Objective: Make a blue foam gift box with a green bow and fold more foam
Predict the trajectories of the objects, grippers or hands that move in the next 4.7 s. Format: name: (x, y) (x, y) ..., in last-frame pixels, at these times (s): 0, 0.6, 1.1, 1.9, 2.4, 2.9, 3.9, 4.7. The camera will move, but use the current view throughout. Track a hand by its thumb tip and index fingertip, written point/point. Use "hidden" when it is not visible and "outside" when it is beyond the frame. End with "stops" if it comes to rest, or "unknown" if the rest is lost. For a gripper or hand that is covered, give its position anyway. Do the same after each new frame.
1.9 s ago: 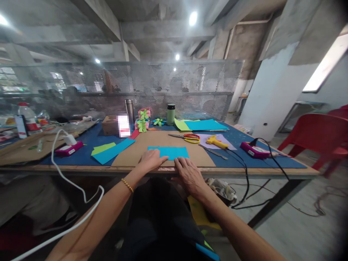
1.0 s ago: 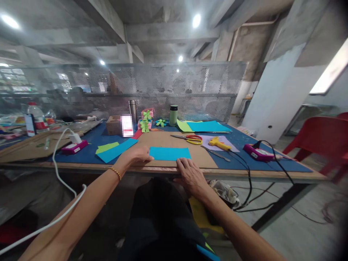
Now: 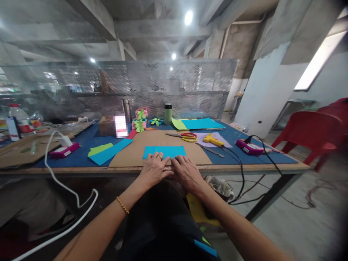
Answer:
left hand: (173, 171)/(170, 158) (174, 174)/(173, 158) (175, 173)/(172, 158) (174, 173)/(172, 158) (172, 161)/(168, 152) (173, 160)/(172, 161) (143, 158)/(140, 158) (180, 168)/(177, 160)
right hand: (168, 172)/(172, 164) (180, 168)/(186, 164) (175, 159)/(180, 162) (192, 162)/(197, 163) (177, 161)/(183, 162) (179, 161)/(183, 162) (178, 160)/(183, 162) (188, 161)/(188, 162)

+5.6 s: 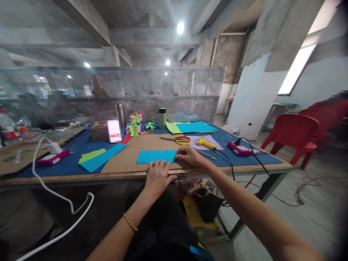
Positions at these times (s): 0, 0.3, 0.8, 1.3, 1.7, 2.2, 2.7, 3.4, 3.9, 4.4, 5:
left hand: (176, 176)/(172, 163) (176, 175)/(171, 162) (175, 176)/(172, 163) (175, 176)/(173, 161) (175, 177)/(173, 162) (175, 177)/(173, 163) (173, 178)/(176, 164) (174, 178)/(173, 163) (173, 162)/(172, 161) stops

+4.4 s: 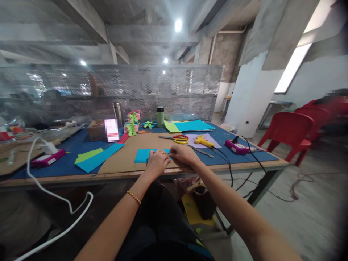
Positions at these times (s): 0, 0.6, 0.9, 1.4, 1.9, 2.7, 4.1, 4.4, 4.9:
right hand: (170, 154)/(171, 155) (177, 154)/(179, 156) (173, 157)/(177, 157) (174, 157)/(177, 157) (174, 157)/(176, 156) (171, 162)/(174, 160) (173, 158)/(179, 159) stops

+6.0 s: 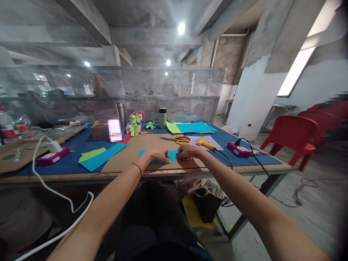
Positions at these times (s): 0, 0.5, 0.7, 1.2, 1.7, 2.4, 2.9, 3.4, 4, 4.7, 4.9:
left hand: (170, 164)/(168, 159) (170, 163)/(168, 159) (170, 164)/(168, 159) (172, 161)/(173, 160) (170, 166)/(171, 167) (176, 171)/(173, 167) (178, 169)/(173, 162) (178, 171)/(173, 160) (180, 167)/(173, 156) (179, 167)/(172, 158) (177, 166)/(172, 156)
right hand: (178, 159)/(181, 159) (176, 157)/(180, 158) (179, 156)/(183, 158) (175, 158)/(178, 157) (174, 157)/(177, 156) (175, 158)/(178, 156) (174, 157)/(177, 156) (175, 155)/(177, 155) (172, 158)/(172, 160) (174, 164)/(169, 155) (174, 163)/(168, 156)

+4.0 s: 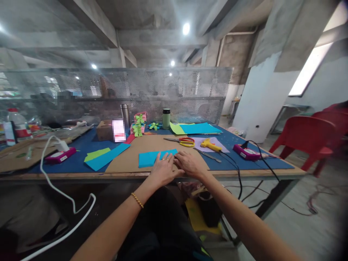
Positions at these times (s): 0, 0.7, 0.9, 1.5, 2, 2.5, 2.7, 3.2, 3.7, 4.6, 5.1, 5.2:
blue foam rectangle: (158, 158) (158, 159) (159, 157) (165, 153) (166, 152) (164, 157) stops
left hand: (183, 169)/(177, 158) (182, 169)/(176, 159) (180, 168)/(175, 157) (160, 170)/(159, 164) (161, 177)/(159, 164) (161, 175)/(164, 170) (164, 174)/(166, 168) (161, 163)/(161, 167) (161, 161)/(160, 164) stops
right hand: (175, 160)/(176, 162) (177, 166)/(172, 157) (177, 165)/(171, 158) (177, 160)/(176, 155) (175, 159)/(171, 153) (167, 177)/(167, 170) (167, 177)/(167, 170) (168, 175)/(169, 171) (169, 174)/(169, 169) stops

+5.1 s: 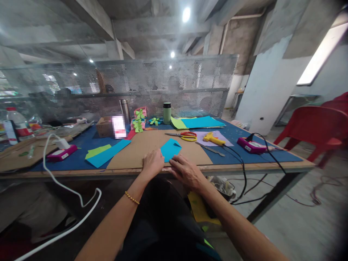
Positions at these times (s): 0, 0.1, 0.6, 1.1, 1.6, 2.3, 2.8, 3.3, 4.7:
left hand: (161, 157)/(161, 157) (161, 156)/(161, 157) (161, 157)/(162, 157) (168, 167)/(164, 159) (166, 167)/(164, 158) (166, 167)/(164, 158) (168, 170)/(166, 162) (168, 173)/(163, 160) (160, 159)/(166, 160)
right hand: (171, 169)/(168, 166) (170, 170)/(168, 166) (170, 170)/(168, 165) (170, 170)/(168, 166) (170, 170)/(167, 166) (170, 171)/(167, 165) (171, 171)/(167, 165) (170, 171)/(167, 165) (173, 160)/(171, 158)

